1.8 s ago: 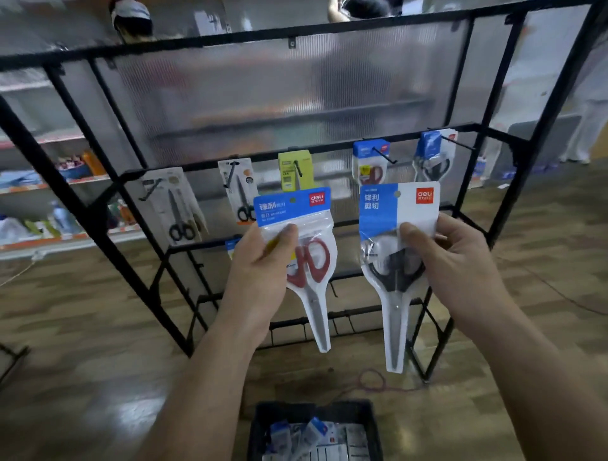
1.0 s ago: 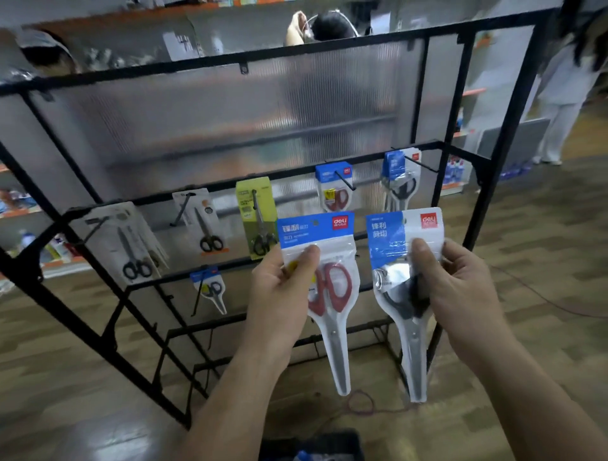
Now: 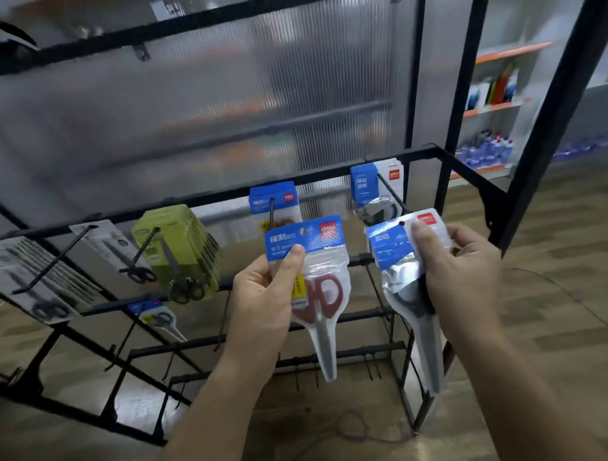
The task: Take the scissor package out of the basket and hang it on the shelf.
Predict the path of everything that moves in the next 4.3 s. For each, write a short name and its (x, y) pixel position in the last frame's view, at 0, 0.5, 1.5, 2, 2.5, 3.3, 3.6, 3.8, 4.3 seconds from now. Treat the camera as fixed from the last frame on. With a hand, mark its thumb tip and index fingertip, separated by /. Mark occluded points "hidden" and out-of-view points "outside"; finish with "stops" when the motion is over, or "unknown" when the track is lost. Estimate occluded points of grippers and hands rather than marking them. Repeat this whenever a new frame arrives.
large black-handled scissors in blue and white pack: (414, 285) (410, 274) (383, 217) (383, 217) (383, 217) (383, 217) (383, 217) (383, 217) hidden
red-handled scissors in blue-topped pack: (314, 290) (327, 278) (284, 290) (282, 278) (289, 236) stops
left hand: (299, 247)/(314, 256) (317, 239)/(330, 243) (267, 253)/(274, 249) (266, 237)/(271, 240) (265, 236)/(257, 232) outside outside outside outside
right hand: (420, 222)/(416, 240) (421, 213)/(418, 226) (360, 232)/(368, 245) (319, 277)/(335, 289) (336, 288)/(347, 296) outside outside outside outside

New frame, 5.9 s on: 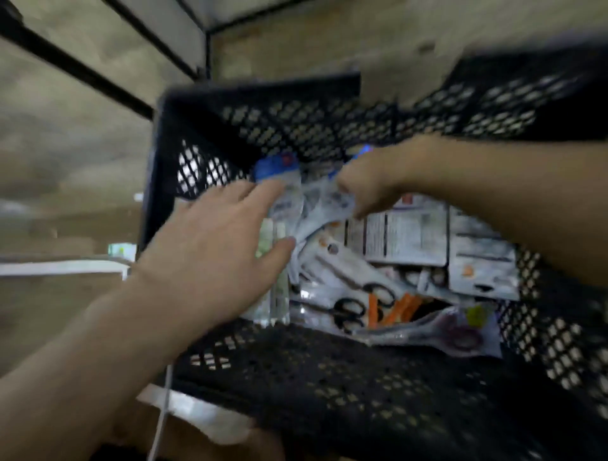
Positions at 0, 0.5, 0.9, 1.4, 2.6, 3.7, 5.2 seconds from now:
small gray-handled scissors in blue-topped pack: (325, 198) (321, 203) (312, 211) (242, 207) (238, 200) (250, 205) hidden
red-handled scissors in blue-topped pack: (280, 185) (280, 185) (280, 185) (280, 185) (289, 224) (282, 222) hidden
left hand: (297, 236)/(280, 181) (319, 256)/(306, 185) (301, 224)/(293, 221) (241, 225)/(237, 228) (242, 212)/(236, 212) (249, 209)/(251, 218) unknown
right hand: (354, 217)/(353, 200) (356, 218)/(365, 216) (291, 201)/(309, 203) (307, 213)/(292, 188) (291, 224)/(325, 190) (281, 220)/(282, 219) unknown

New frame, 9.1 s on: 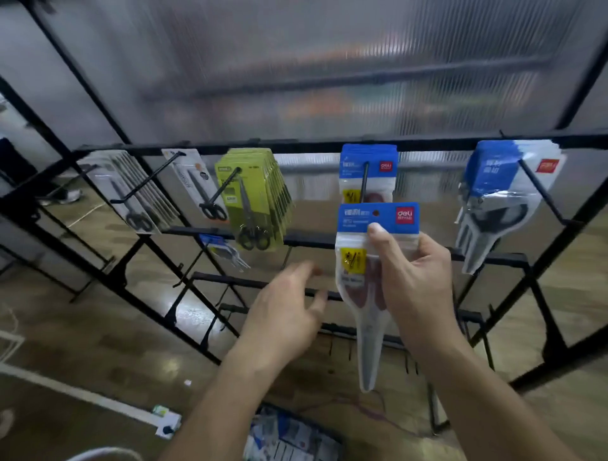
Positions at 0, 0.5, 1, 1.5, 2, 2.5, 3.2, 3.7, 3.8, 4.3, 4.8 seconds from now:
red-handled scissors in blue-topped pack: (373, 280) (360, 275) (368, 230) (368, 198) (369, 207) (369, 207) (369, 207) (369, 207) (369, 207) hidden hidden
left hand: (324, 284)/(324, 266) (320, 276)/(314, 250) (330, 286)/(319, 259) (274, 317)/(270, 287) (135, 388)/(147, 340) (105, 453)/(124, 394) outside outside/(120, 452) outside/(125, 447) outside/(188, 459) outside/(266, 458)
right hand: (378, 228)/(366, 234) (365, 226)/(360, 223) (371, 187)/(368, 206) (366, 200)/(373, 220) (179, 397)/(222, 341) outside/(180, 413) outside outside outside outside outside

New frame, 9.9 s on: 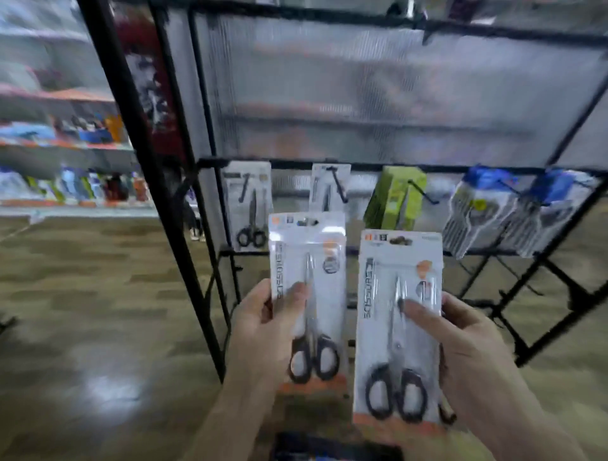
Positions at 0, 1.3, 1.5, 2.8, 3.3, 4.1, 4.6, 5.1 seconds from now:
black scissors on white and orange card: (309, 302) (303, 248) (298, 246) (330, 243) (329, 207) (331, 201) stops
black scissors on white and orange card: (399, 328) (360, 256) (344, 241) (338, 172) hidden hidden hidden hidden
left hand: (302, 287)/(307, 285) (299, 218)/(281, 239) (290, 220)/(277, 236) (326, 226)/(316, 238) (331, 202)/(325, 207) (411, 317)/(394, 277) (429, 414)/(406, 348) outside
right hand: (405, 309)/(394, 300) (355, 225)/(353, 245) (346, 216)/(341, 233) (362, 249)/(360, 238) (359, 257)/(358, 244) (470, 322)/(466, 280) (460, 411)/(453, 336) outside

